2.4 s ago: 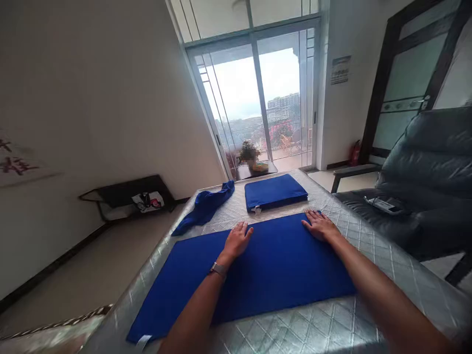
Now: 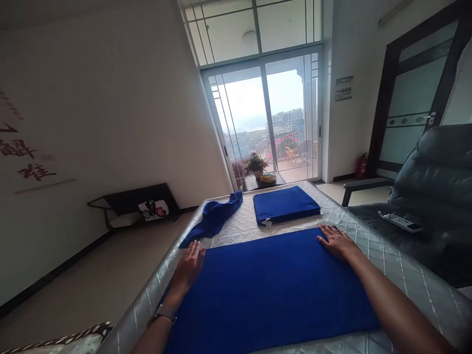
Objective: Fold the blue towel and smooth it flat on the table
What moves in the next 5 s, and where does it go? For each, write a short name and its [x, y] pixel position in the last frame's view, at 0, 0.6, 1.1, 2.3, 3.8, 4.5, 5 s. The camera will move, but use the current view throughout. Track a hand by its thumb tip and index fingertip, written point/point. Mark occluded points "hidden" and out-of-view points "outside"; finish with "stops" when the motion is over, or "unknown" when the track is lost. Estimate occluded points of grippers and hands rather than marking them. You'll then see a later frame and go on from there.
left hand: [205, 249]/[199, 242] [257, 263]/[252, 248] [216, 265]/[208, 255] [260, 249]/[255, 240] [261, 262]/[255, 248] [193, 286]/[181, 275] [190, 286]/[178, 277]

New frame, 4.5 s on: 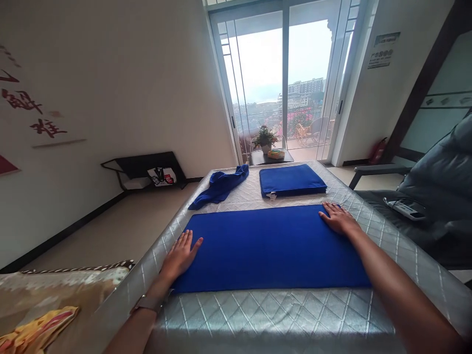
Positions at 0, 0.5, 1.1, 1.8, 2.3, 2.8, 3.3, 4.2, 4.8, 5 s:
left hand: [202, 240]/[191, 231] [199, 240]/[188, 232] [200, 241]/[189, 232] [199, 240]/[188, 231] [269, 248]/[265, 234] [227, 256]/[219, 240] [186, 265]/[179, 249] [186, 269]/[184, 254] [179, 275]/[188, 258] [184, 270]/[184, 255]
right hand: [319, 212]/[323, 203] [320, 212]/[323, 203] [321, 213]/[323, 203] [326, 215]/[319, 203] [269, 253]/[268, 236] [267, 256]/[269, 238] [266, 257]/[266, 239] [266, 261]/[263, 243] stops

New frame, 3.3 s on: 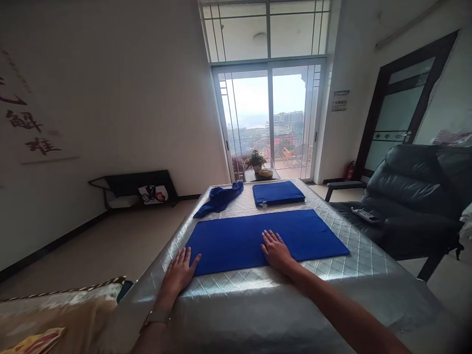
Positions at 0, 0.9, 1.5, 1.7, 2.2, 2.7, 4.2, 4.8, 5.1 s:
left hand: [198, 257]/[189, 248] [198, 261]/[193, 252] [191, 268]/[197, 256] [195, 263]/[193, 253] [197, 259]/[189, 250] [196, 259]/[191, 250] [259, 220]/[258, 216] stops
right hand: [262, 245]/[261, 233] [262, 246]/[259, 235] [263, 247]/[258, 237] [264, 247]/[259, 238] [263, 246]/[260, 237] [262, 249]/[259, 241] [259, 223]/[258, 216] stops

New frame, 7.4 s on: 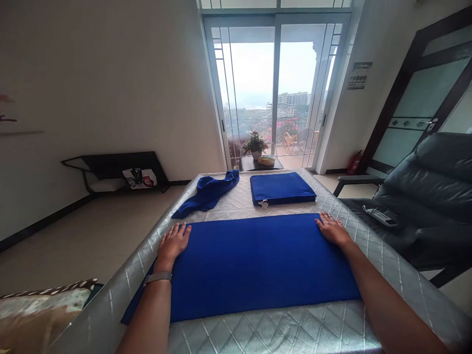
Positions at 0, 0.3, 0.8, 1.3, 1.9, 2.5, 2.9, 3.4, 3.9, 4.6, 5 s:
left hand: [190, 228]/[184, 223] [194, 225]/[187, 221] [260, 241]/[257, 227] [260, 245]/[255, 231] [260, 244]/[254, 231] [256, 243]/[250, 230] [237, 232]/[230, 225] stops
right hand: [317, 220]/[321, 213] [315, 217]/[317, 210] [258, 244]/[256, 229] [258, 251]/[260, 235] [261, 250]/[265, 234] [321, 246]/[326, 232] [332, 241]/[336, 226] [249, 264]/[258, 245] [316, 260]/[322, 244] [280, 241]/[282, 227] [256, 244]/[263, 230]

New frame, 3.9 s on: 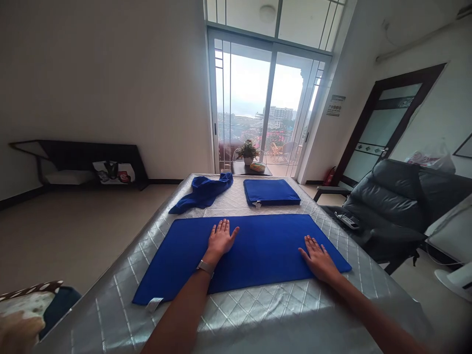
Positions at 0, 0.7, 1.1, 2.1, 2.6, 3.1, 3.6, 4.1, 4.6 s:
left hand: [237, 227]/[228, 221] [237, 228]/[227, 221] [238, 228]/[227, 221] [240, 239]/[231, 229] [185, 242]/[173, 234] [241, 235]/[233, 223] [211, 233]/[201, 224] [182, 233]/[169, 228] [213, 234]/[208, 224]
right hand: [301, 249]/[305, 238] [274, 233]/[275, 223] [254, 236]/[258, 226] stops

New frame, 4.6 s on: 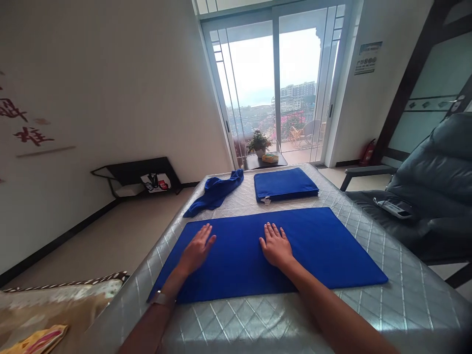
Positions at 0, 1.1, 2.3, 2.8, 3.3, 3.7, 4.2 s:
left hand: [216, 237]/[213, 227] [184, 275]/[174, 259] [172, 285]/[187, 267] unknown

